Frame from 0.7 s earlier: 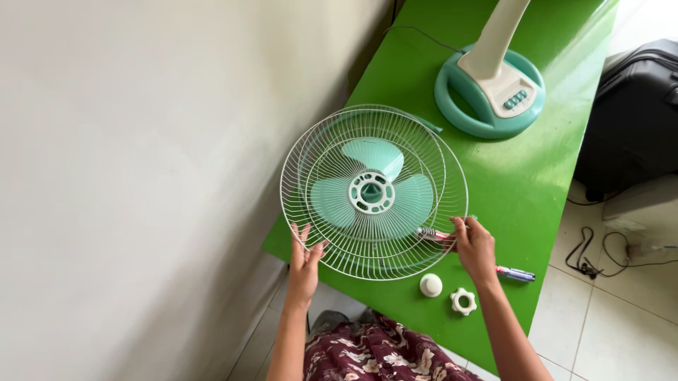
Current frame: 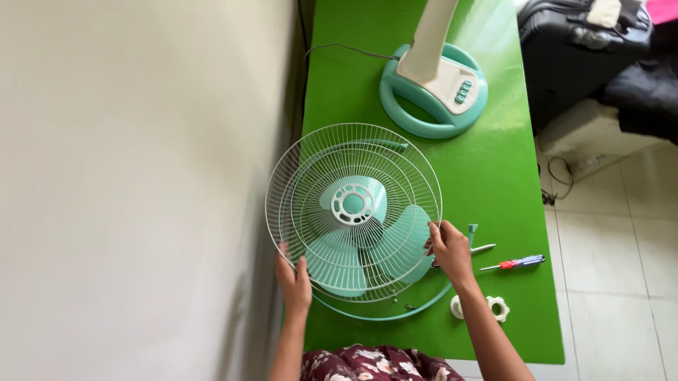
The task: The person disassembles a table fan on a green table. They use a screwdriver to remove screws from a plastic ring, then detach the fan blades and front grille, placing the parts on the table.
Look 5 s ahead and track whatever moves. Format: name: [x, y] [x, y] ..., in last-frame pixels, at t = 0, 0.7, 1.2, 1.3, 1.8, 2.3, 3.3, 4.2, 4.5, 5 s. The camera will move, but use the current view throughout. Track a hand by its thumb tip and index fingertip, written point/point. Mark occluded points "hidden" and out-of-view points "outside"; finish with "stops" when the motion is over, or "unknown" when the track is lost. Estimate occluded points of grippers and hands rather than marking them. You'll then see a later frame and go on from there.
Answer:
white and teal fan stand with motor: [426, 51] [426, 51] [426, 51] [426, 51] [426, 51] [426, 51] [426, 51] [426, 51] [440, 48] [449, 42]
left hand: [301, 259]/[282, 243] [334, 257]/[305, 238] [528, 317]/[511, 286] [560, 325]/[547, 293] outside outside/[677, 244] outside outside outside outside
right hand: [431, 225]/[428, 228] [446, 264]/[461, 243] [554, 329]/[567, 301] [583, 340]/[596, 312] outside outside outside outside outside outside

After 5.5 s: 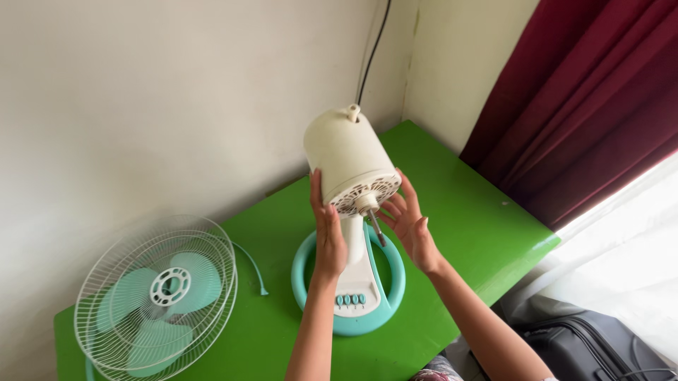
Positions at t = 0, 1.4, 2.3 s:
white and teal fan stand with motor: [352, 231] [404, 158] [385, 157]
left hand: [326, 205]/[315, 172] [393, 117]/[373, 97] [402, 237]/[371, 219]
right hand: [424, 220]/[397, 170] [479, 116]/[444, 93] [426, 245]/[430, 203]

